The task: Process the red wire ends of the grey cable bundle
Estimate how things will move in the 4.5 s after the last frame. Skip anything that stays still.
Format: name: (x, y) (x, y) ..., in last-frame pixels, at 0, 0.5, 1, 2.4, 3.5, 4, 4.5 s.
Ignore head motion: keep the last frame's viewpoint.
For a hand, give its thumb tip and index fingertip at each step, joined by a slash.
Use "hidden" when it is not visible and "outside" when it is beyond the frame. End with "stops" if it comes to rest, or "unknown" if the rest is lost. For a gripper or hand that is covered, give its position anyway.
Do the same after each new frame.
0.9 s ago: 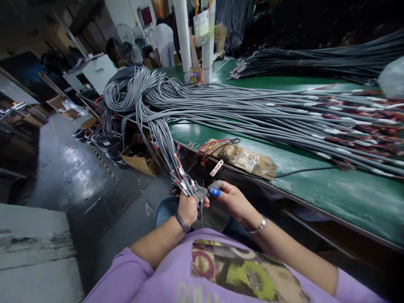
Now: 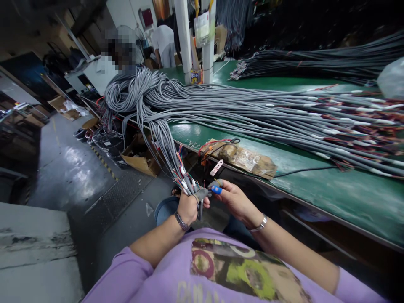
left hand: (208, 188)/(206, 193) (212, 192)/(210, 198) (209, 185)/(206, 188) (214, 185)/(211, 189) (211, 180)/(209, 183) (210, 182)/(209, 186) (211, 177)/(209, 182)
right hand: (212, 188)/(212, 189) (211, 187)/(211, 191) (225, 161)/(213, 172) (221, 162)/(214, 168) (223, 158)/(214, 167) (223, 161)/(215, 170) (225, 162)/(212, 171)

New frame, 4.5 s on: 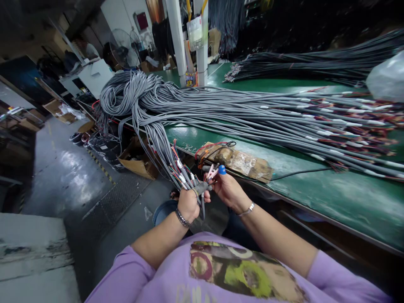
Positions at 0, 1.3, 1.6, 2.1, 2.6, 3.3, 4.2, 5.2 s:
left hand: (207, 182)/(205, 186) (207, 180)/(205, 184) (206, 182)/(204, 186) (204, 186)/(201, 189) (203, 182)/(202, 188) (204, 179)/(204, 183) (206, 182)/(204, 186) (206, 191)/(206, 197)
right hand: (221, 166)/(208, 175) (217, 167)/(211, 174) (222, 166)/(212, 173) (220, 173)/(213, 178) (218, 166)/(209, 173) (220, 163)/(211, 171) (222, 164)/(209, 175) (209, 191)/(211, 194)

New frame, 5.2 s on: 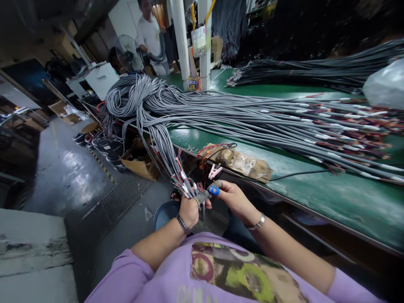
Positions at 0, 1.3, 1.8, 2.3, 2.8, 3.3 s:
left hand: (207, 190)/(207, 196) (209, 181)/(208, 187) (205, 183)/(204, 188) (204, 177)/(203, 183) (207, 179)/(204, 183) (204, 183)/(203, 188)
right hand: (210, 189)/(213, 193) (221, 164)/(215, 170) (220, 165)/(213, 172) (219, 167)/(213, 173) (219, 165)/(214, 170) (224, 167)/(217, 176)

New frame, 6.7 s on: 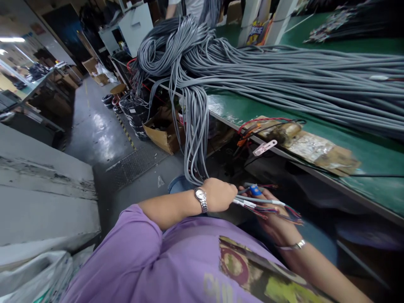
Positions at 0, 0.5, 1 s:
grey cable bundle with red wire ends: (196, 162) (197, 161) (211, 145)
left hand: (228, 198)/(229, 195) (230, 195)/(231, 192) (240, 174)/(239, 176)
right hand: (250, 188)/(248, 188) (249, 184)/(246, 185) (247, 181)/(243, 175)

